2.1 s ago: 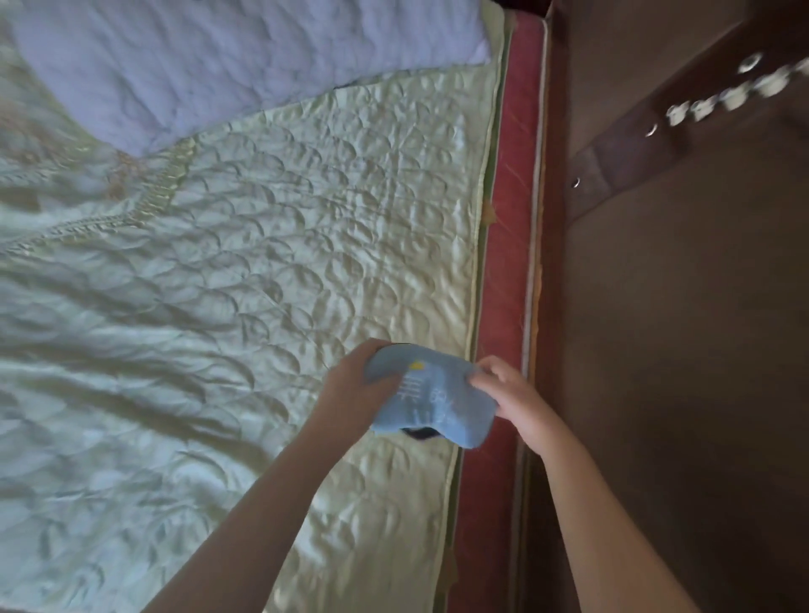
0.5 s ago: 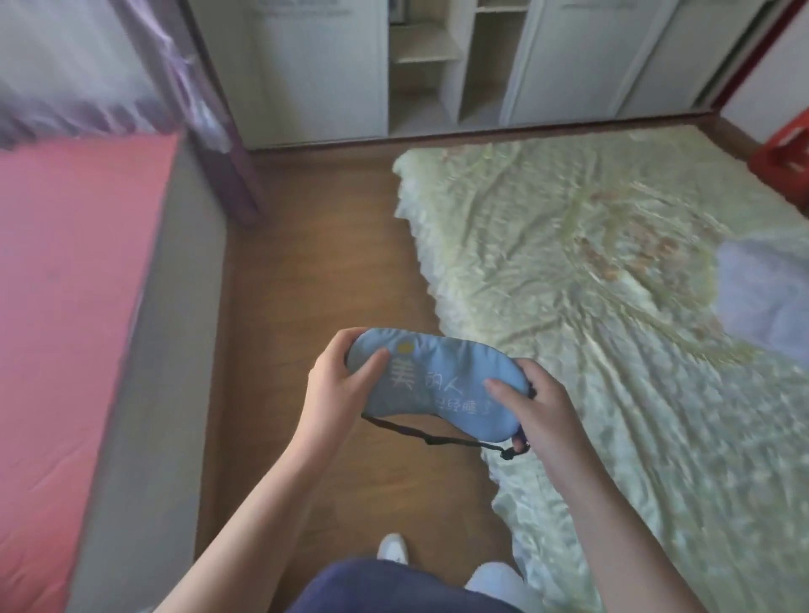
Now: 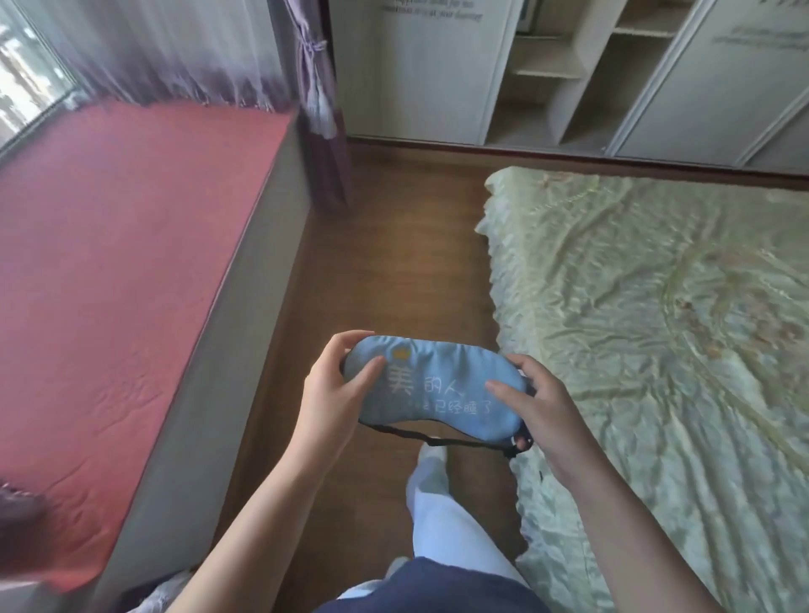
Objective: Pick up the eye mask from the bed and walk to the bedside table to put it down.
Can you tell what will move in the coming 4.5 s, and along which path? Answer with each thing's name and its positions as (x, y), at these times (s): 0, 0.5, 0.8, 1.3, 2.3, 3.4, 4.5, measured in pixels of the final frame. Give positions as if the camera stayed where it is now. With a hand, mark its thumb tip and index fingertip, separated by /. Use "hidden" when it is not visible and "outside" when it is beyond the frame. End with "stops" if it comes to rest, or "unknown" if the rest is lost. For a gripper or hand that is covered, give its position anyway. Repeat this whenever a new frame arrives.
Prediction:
blue eye mask with black strap: (436, 383) (437, 215) (409, 165) (372, 103) (444, 9) outside outside
left hand: (382, 356)/(377, 337) (396, 192)/(396, 180) (378, 143)/(378, 129) (350, 80)/(351, 69) outside outside outside
right hand: (487, 382)/(486, 363) (473, 219)/(472, 201) (440, 172)/(439, 159) (402, 110)/(400, 114) (463, 14)/(463, 21) outside outside

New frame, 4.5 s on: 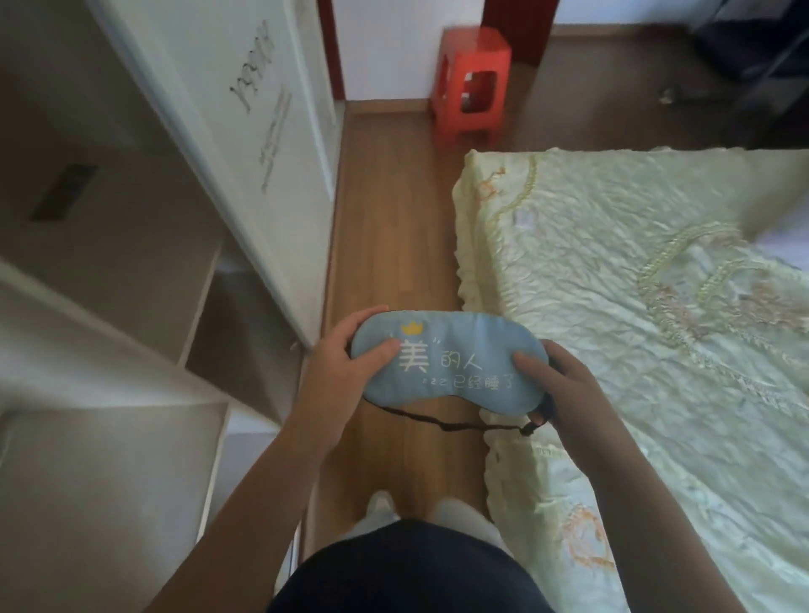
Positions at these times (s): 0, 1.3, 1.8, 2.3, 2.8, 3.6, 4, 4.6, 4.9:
blue eye mask with black strap: (449, 359) (467, 82) (436, 11) outside outside outside outside outside outside
left hand: (401, 339)/(393, 307) (439, 68)/(441, 54) outside outside outside outside outside outside outside
right hand: (513, 354)/(499, 356) (500, 82)/(495, 86) (463, 11)/(459, 18) outside outside outside outside outside outside

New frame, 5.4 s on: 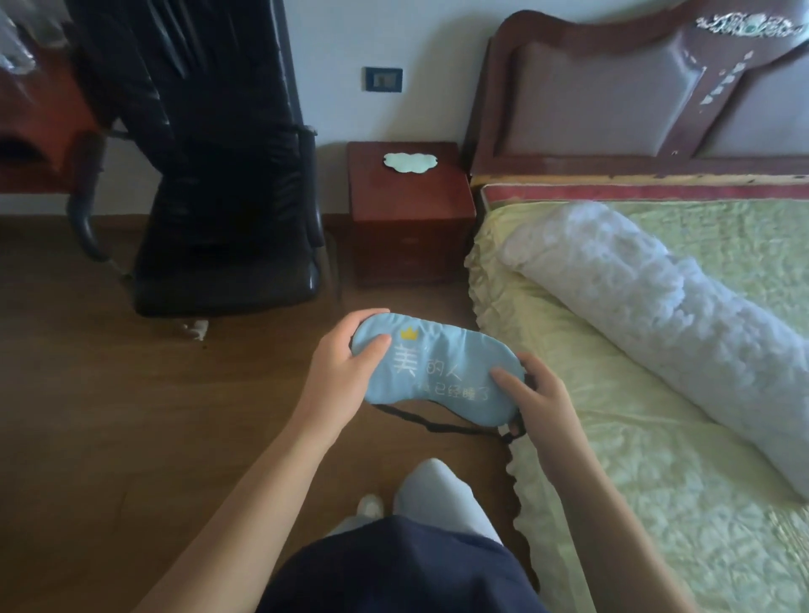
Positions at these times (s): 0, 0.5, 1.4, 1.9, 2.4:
blue eye mask with black strap: (437, 365) (454, 193) (428, 96) (421, 148) (416, 178)
left hand: (385, 333)/(390, 309) (420, 163)/(426, 152) (399, 92)/(403, 83) (398, 140)/(400, 139) (390, 174)/(395, 173)
right hand: (493, 369)/(487, 363) (495, 201)/(491, 197) (458, 97)/(455, 89) (446, 149)/(443, 148) (440, 175)/(438, 177)

